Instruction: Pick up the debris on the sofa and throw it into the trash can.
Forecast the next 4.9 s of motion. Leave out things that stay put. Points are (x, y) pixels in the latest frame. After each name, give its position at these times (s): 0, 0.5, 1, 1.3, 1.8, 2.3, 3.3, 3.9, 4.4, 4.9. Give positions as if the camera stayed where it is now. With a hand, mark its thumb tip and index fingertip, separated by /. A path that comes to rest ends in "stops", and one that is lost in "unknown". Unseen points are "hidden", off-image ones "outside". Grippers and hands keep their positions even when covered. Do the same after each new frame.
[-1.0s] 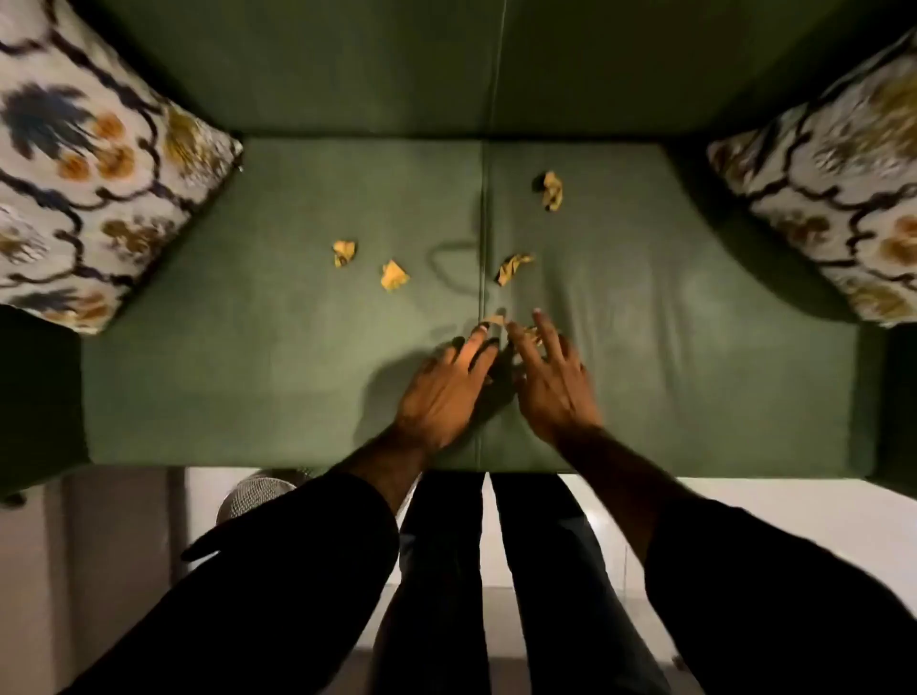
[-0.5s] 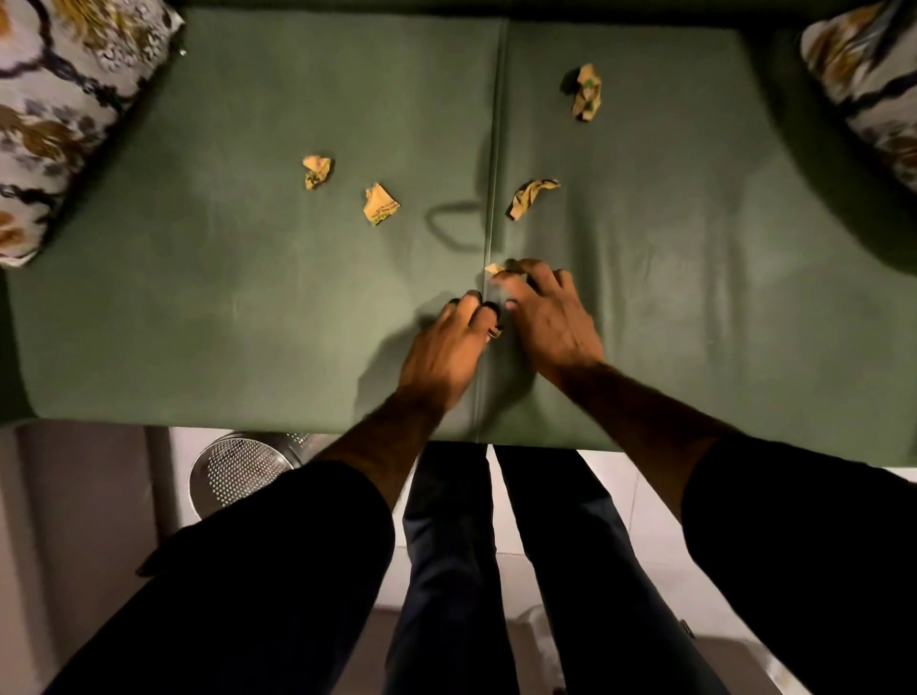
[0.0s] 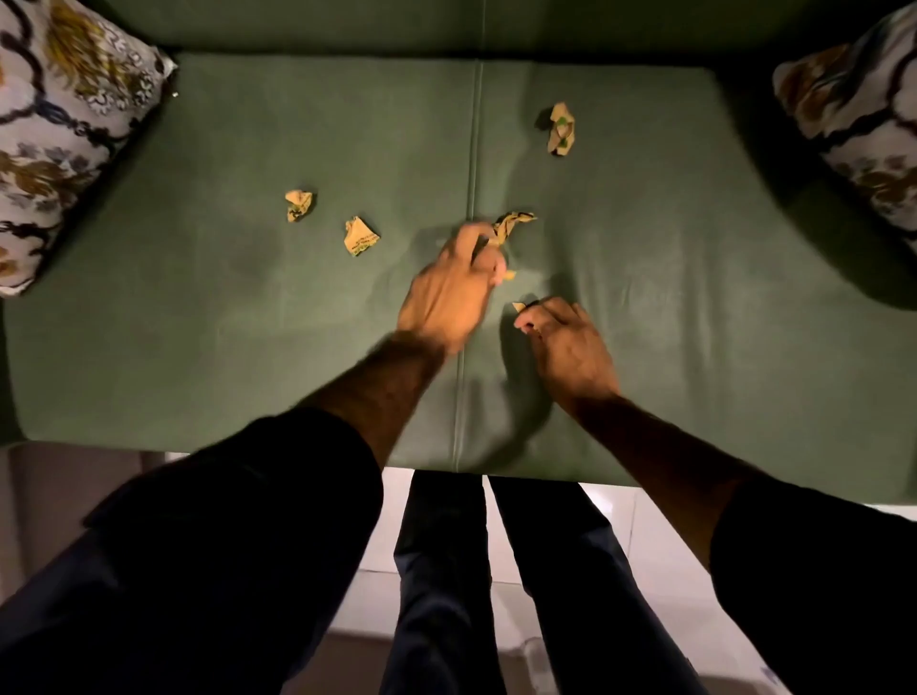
crumpled yellow-green paper scrap: (560, 129) (560, 129) (560, 129) (560, 129) (560, 129) (560, 129) (538, 194) (269, 492) hidden hidden
small yellow paper scrap: (521, 307) (529, 317) (294, 485) hidden hidden hidden hidden hidden hidden hidden
small yellow paper scrap: (509, 274) (518, 265) (279, 508) hidden hidden hidden hidden hidden hidden hidden
floral patterned cushion: (54, 122) (54, 122) (54, 122) (54, 122) (54, 122) (54, 122) (54, 122) (54, 122) outside outside
left hand: (490, 272)/(491, 269) (495, 252)/(500, 250) (268, 525)/(271, 509) (192, 540)/(200, 527) (194, 584)/(197, 544) (271, 368)/(293, 337) (365, 298)/(376, 281) (223, 547)/(236, 519) (197, 549)/(192, 517) outside
right hand: (538, 325)/(521, 316) (544, 345)/(530, 338) (324, 500)/(316, 500) (207, 540)/(210, 541) (233, 570)/(213, 529) (353, 376)/(341, 349) (540, 212)/(529, 200) (276, 516)/(261, 508) (254, 519)/(220, 498) outside

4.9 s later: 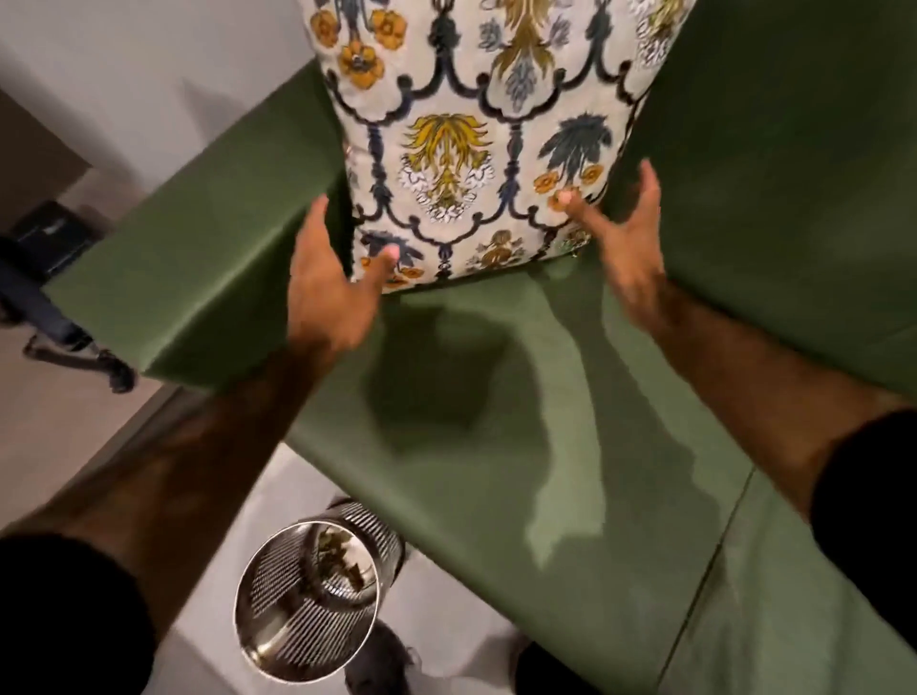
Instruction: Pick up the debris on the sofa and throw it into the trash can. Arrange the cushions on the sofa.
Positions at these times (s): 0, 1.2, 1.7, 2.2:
floral patterned cushion: (480, 122) (669, 231) stops
left hand: (394, 251)/(324, 200) (754, 363)/(735, 350) unknown
right hand: (556, 191)/(635, 168) outside unknown

